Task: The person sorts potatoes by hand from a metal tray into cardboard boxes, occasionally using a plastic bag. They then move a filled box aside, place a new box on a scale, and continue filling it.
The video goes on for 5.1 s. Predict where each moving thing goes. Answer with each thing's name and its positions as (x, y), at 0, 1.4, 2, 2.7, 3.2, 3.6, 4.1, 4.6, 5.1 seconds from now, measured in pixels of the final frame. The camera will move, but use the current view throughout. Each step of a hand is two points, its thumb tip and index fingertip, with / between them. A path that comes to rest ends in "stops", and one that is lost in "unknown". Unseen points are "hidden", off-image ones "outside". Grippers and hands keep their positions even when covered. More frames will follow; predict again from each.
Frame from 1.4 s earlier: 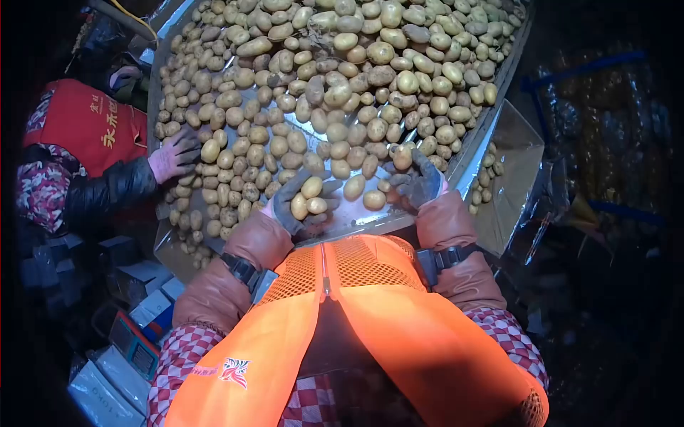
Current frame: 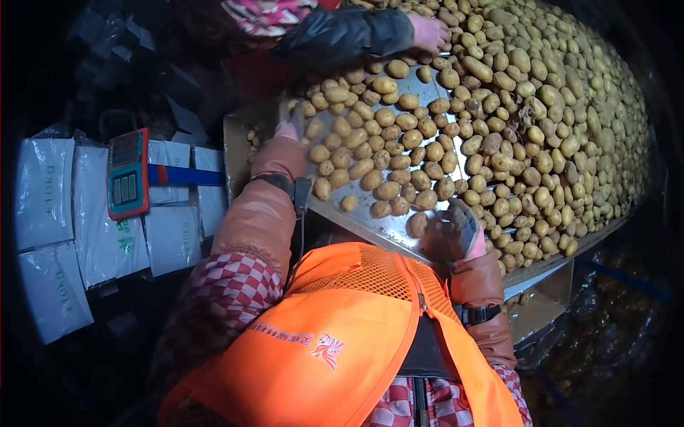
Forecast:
handful of small yellow potatoes: hidden hidden hidden hidden hidden hidden (394, 121) (322, 142) hidden
left hand: (303, 108)/(286, 99) (309, 111)/(314, 98) (287, 142)/(275, 125) (322, 134)/(309, 112) (314, 143)/(307, 116) (312, 139)/(306, 111) (327, 128)/(309, 106) (332, 146)/(318, 124) (337, 143)/(321, 116)
right hand: (455, 211)/(447, 202) (450, 169)/(454, 148) (439, 170)/(441, 149) (350, 110)/(351, 99) (338, 100)/(339, 89) (341, 101)/(340, 87) (405, 107)/(390, 101) (325, 143)/(318, 125) (426, 198)/(427, 174)

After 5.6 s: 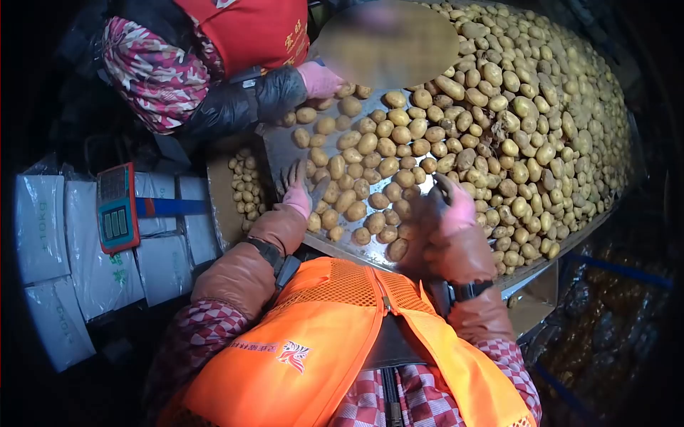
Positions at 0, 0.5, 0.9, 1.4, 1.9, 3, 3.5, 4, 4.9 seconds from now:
left hand: (324, 184)/(301, 161) (323, 184)/(301, 160) (320, 179)/(306, 157) (316, 176)/(298, 159) (308, 186)/(299, 166) (319, 184)/(298, 160) (336, 195)/(338, 172) (420, 197)/(424, 194) (423, 198)/(424, 188)
right hand: (438, 192)/(437, 176) (398, 159)/(404, 142) (314, 157)/(317, 134) (421, 215)/(424, 188) (455, 239)/(461, 216) (461, 264)/(473, 255) (462, 265)/(475, 255) (464, 266)/(474, 257) (479, 246)/(491, 238)

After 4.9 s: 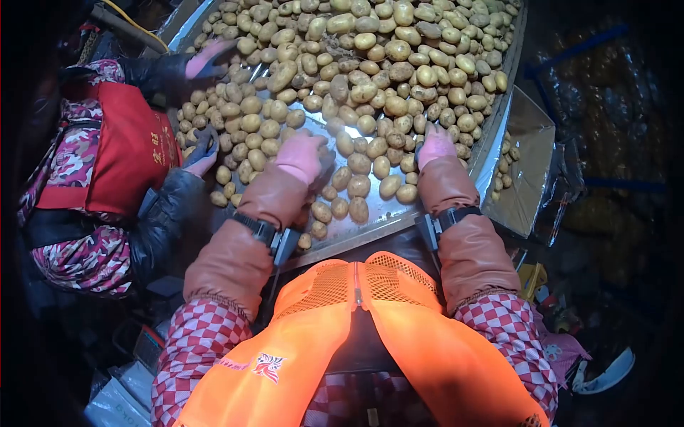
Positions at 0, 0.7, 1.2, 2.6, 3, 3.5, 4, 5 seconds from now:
handful of small yellow potatoes: hidden (342, 179) (317, 208) hidden hidden hidden hidden hidden
left hand: (328, 154)/(323, 146) (339, 146)/(363, 152) (308, 180)/(331, 192) (346, 220)/(354, 199) (324, 205)/(328, 191) (316, 170)/(313, 154) (223, 243)/(203, 236) (364, 149)/(370, 128)
right hand: (423, 140)/(428, 124) (388, 157)/(389, 138) (432, 160)/(427, 144) (388, 164)/(385, 160) (427, 149)/(414, 150) (348, 165)/(349, 154) (340, 181)/(339, 168) (387, 146)/(377, 141)

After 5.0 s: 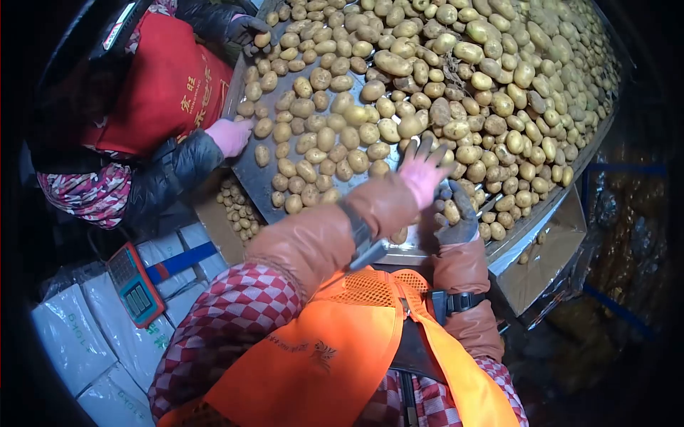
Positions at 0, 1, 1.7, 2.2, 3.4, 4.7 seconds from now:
small yellow potato: (451, 212) (431, 216) hidden hidden hidden hidden
left hand: (435, 182)/(449, 166) (377, 111)/(387, 85) (281, 232)/(280, 212) (326, 151)/(331, 137) (343, 173)/(344, 154) (297, 181)/(303, 161)
right hand: (461, 195)/(451, 183) (429, 202)/(426, 184) (378, 209)/(376, 194) (441, 180)/(443, 168) (484, 199)/(477, 186) (423, 200)/(424, 183)

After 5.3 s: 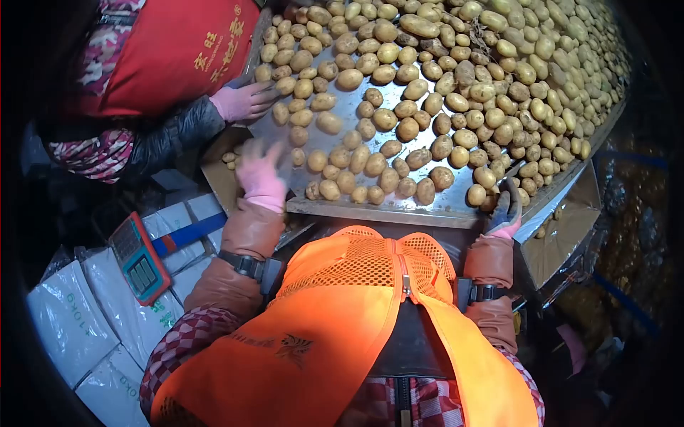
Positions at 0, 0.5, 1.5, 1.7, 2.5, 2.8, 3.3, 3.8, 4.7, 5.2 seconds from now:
handful of small yellow potatoes: hidden hidden hidden hidden hidden hidden hidden hidden (478, 172) (483, 159)
left hand: (283, 160)/(283, 138) (367, 122)/(373, 111) (381, 187)/(382, 169) (376, 194)/(379, 168) (342, 123)/(338, 99) (414, 153)/(420, 125) (306, 81)/(305, 73) (310, 76)/(309, 72) (473, 47)/(471, 32) (467, 50)/(465, 39)
right hand: (505, 191)/(508, 180) (492, 191)/(496, 181) (481, 188)/(488, 175) (480, 188)/(489, 173) (482, 192)/(490, 179) (483, 190)/(490, 178) (485, 190)/(493, 177) (487, 188)/(494, 176) (476, 165)/(478, 144) (474, 160)/(483, 131)

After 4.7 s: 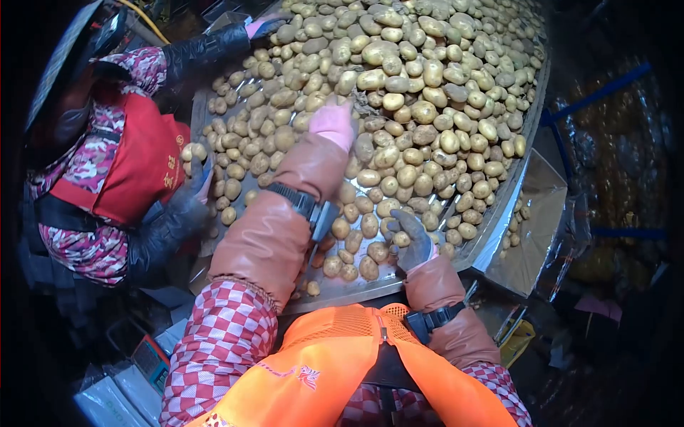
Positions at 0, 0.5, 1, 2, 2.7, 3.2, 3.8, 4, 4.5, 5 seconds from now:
handful of small yellow potatoes: (401, 238) (400, 225) (402, 201) (403, 232) (523, 163) (448, 204) (524, 207) (567, 211) hidden hidden
handful of small yellow potatoes: hidden hidden hidden hidden hidden hidden hidden hidden (337, 269) (234, 324)
left hand: (356, 121)/(350, 105) (353, 125)/(351, 113) (384, 178)/(390, 153) (394, 228)/(401, 202) (386, 147)/(396, 137) (388, 152)/(387, 136) (392, 188)/(393, 186) (396, 205)/(398, 209) (331, 243)/(354, 241) (233, 321)/(222, 317)
right hand: (395, 232)/(392, 212) (393, 228)/(390, 200) (419, 164)/(386, 160) (397, 222)/(384, 220) (537, 147)/(527, 142) (453, 186)/(442, 175) (533, 203)/(528, 202) (580, 199)/(574, 194) (350, 252)/(342, 227) (363, 252)/(359, 235)

